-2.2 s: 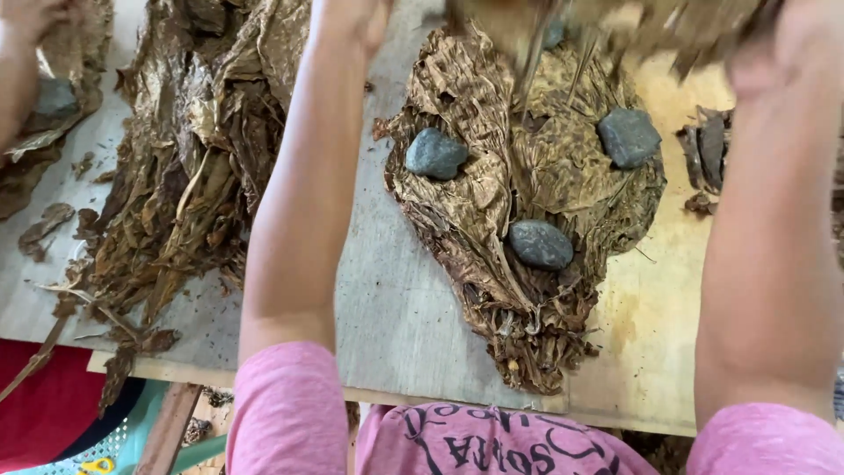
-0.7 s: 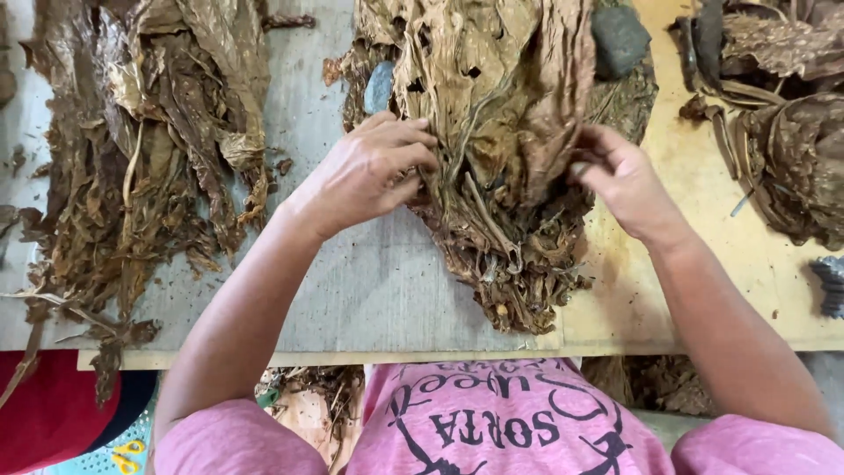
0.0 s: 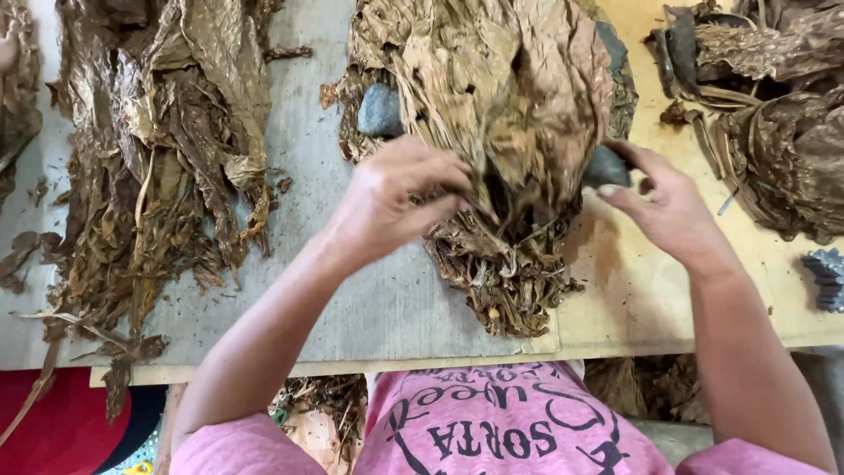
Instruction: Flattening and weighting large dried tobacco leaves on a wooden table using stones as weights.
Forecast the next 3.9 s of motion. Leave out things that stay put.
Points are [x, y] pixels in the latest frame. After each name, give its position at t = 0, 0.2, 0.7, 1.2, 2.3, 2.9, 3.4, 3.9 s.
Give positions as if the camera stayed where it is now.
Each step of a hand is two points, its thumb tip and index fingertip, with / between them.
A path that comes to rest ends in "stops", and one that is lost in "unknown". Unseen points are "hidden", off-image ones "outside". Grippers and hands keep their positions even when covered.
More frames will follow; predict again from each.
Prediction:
large dried tobacco leaf: [498, 99] [489, 112] [482, 117] [494, 121] [481, 132] [479, 114] [468, 97] [466, 103]
smooth oval dark stone: [605, 168] [646, 179] [617, 195] stops
left hand: [464, 197]/[472, 192] [496, 251]/[503, 243] [418, 114]/[402, 128] [418, 106]/[411, 119] [399, 177]/[382, 165] [422, 43]/[399, 56] [341, 38]/[331, 23] [333, 60]/[323, 45]
right hand: [597, 188]/[606, 144] [647, 203]/[660, 161] [641, 166]/[653, 135] [629, 82]/[626, 94] [615, 153]/[613, 147] [518, 16]/[542, 19] outside/[564, 7] [568, 7]/[573, 6]

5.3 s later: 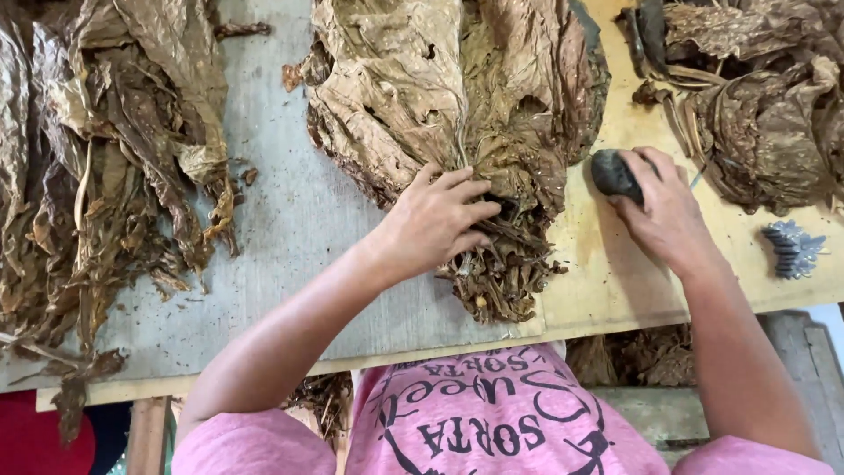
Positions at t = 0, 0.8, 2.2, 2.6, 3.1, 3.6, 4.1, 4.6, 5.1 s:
large dried tobacco leaf: [455, 99] [450, 99] [466, 72] [465, 70] [466, 76] [463, 88] [470, 100] [463, 66] [463, 66]
smooth oval dark stone: [616, 175] [474, 192] [485, 199] [485, 199] [485, 199] [499, 191] [493, 155] [499, 197] [486, 195]
left hand: [490, 240]/[502, 199] [481, 284]/[487, 233] [518, 150]/[501, 60] [514, 153]/[497, 63] [534, 146]/[517, 62] [510, 216]/[504, 162] [517, 162]/[504, 128] [524, 198]/[512, 176] [534, 92]/[525, 53]
right hand: [620, 199]/[621, 154] [495, 216]/[471, 180] [609, 93]/[609, 104] [600, 111]/[603, 112] [571, 193]/[568, 211] [568, 194]/[574, 190] [602, 233]/[601, 218] [637, 174]/[632, 167] [594, 11]/[597, 0]

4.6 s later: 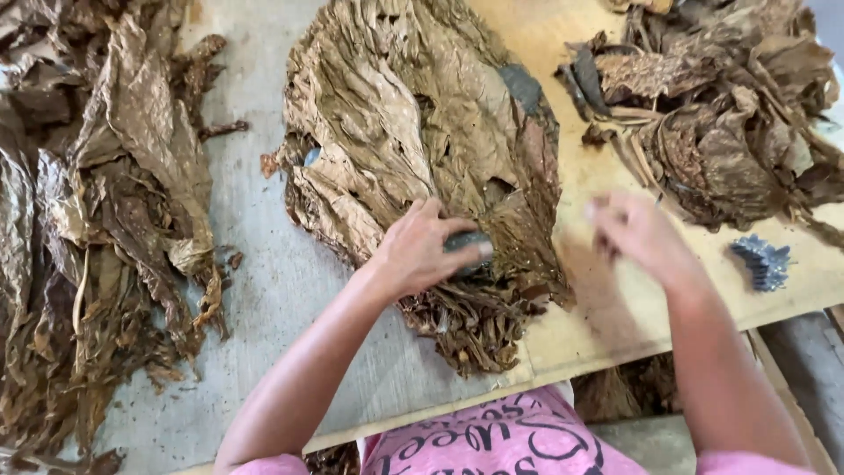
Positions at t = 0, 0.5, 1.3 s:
angular dark gray stone: [521, 87] [520, 82] [541, 63]
left hand: [483, 253]/[472, 231] [477, 155]/[465, 122] [479, 154]/[452, 103]
right hand: [588, 214]/[584, 207] [527, 73]/[528, 63] [525, 97]/[547, 43]

